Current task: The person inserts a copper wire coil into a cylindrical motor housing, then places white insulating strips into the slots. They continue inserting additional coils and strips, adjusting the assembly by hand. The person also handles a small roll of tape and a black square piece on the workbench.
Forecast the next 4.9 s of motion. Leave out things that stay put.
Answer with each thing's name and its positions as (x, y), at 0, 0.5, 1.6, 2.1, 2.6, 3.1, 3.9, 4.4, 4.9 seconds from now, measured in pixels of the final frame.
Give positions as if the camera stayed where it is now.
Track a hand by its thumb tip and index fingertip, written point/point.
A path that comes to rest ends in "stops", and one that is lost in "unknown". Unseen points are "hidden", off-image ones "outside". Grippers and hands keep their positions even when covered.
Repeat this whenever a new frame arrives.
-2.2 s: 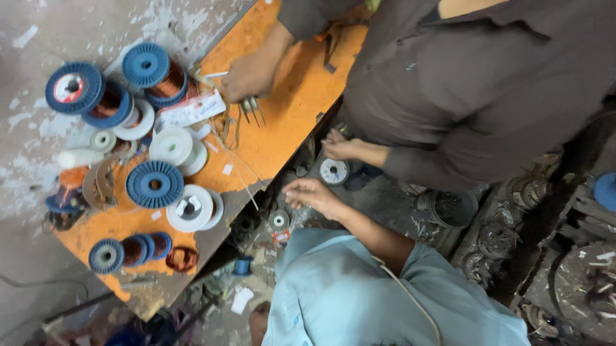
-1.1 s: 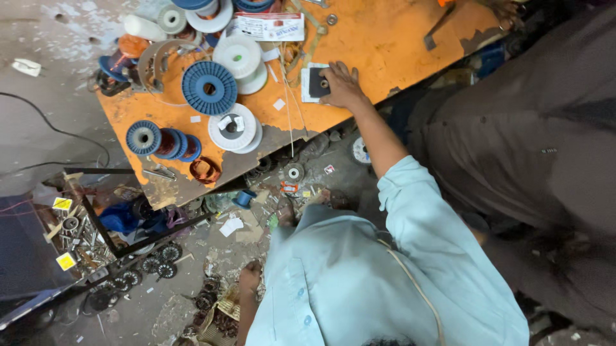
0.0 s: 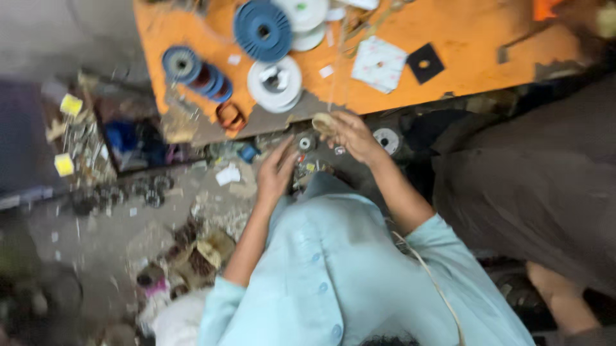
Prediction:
beige coiled tape strip: (325, 124) (322, 145) (327, 158) (329, 159) (298, 158) (289, 146) (300, 143) (315, 154) (314, 156)
small brown round core disc: (325, 124) (321, 143) (325, 155) (327, 150) (330, 122) (324, 106) stops
left hand: (296, 157)/(291, 143) (311, 153)/(298, 131) (316, 166)/(304, 157) (320, 170)/(316, 154) (292, 151)/(292, 141) (278, 142)/(275, 136) (292, 149)/(289, 133) (302, 154)/(302, 138) (294, 148)/(294, 142)
right hand: (333, 117)/(323, 114) (322, 153)/(317, 143) (324, 162)/(324, 154) (327, 153)/(329, 132) (327, 115)/(324, 110) (322, 98)/(330, 90) (311, 145)/(308, 138) (316, 144)/(313, 140) (316, 148)/(315, 146)

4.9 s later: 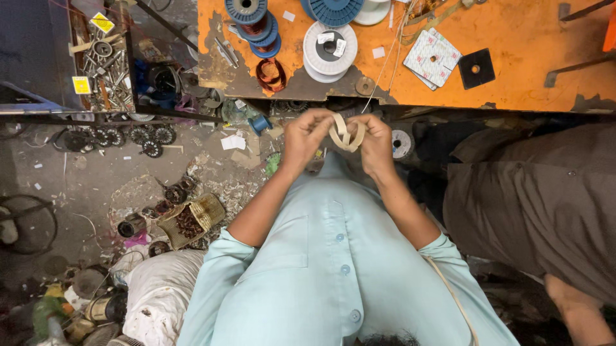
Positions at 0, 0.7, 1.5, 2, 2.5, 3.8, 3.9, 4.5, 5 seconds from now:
beige coiled tape strip: (346, 134) (333, 135) (302, 132) (288, 150) (299, 149) (331, 87) (326, 84) (315, 89) (299, 107)
large metal scissors: hidden hidden hidden hidden hidden (356, 144) (353, 145) (343, 141) (390, 99)
left hand: (330, 120)/(331, 113) (326, 152)/(327, 141) (302, 146)/(304, 133) (298, 150)/(297, 143) (309, 146)/(307, 141) (332, 100)/(324, 70) (326, 97)/(318, 71) (314, 100)/(305, 79) (291, 107)/(291, 86)
right hand: (350, 126)/(349, 124) (343, 126)/(343, 117) outside outside outside (374, 175)/(357, 176) (379, 173)/(359, 177) (387, 159)/(355, 175) (374, 117)/(372, 121)

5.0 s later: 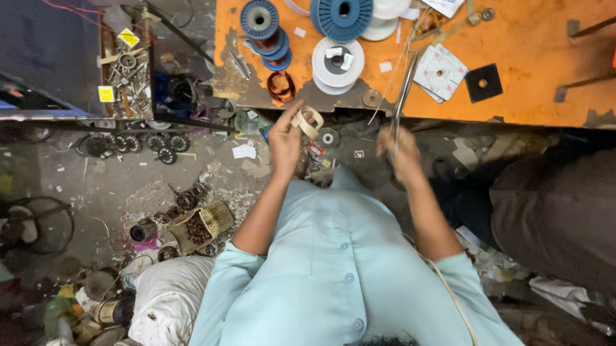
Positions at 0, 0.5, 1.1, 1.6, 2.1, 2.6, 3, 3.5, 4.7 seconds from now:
beige coiled tape strip: (308, 122) (320, 133) (334, 120) (314, 119) (317, 107) (319, 104) (310, 117) (339, 138) (344, 161)
large metal scissors: (398, 115) (408, 66) (410, 70) (414, 61) (355, 159) (358, 154) (359, 134) (403, 72) (403, 72)
left hand: (300, 122)/(300, 102) (310, 132)/(306, 108) (334, 134)/(325, 109) (314, 123)/(318, 115) (310, 117)/(305, 101) (311, 119)/(301, 107) (306, 119)/(298, 109) (331, 128)/(329, 120) (348, 157)/(343, 139)
right hand: (383, 133)/(381, 137) (398, 87)/(402, 84) (370, 118)/(366, 118) (402, 79)/(407, 72) (352, 188)/(361, 178) (358, 185)/(372, 165) (359, 160)/(370, 154) (363, 130)/(367, 111) (351, 153)/(344, 145)

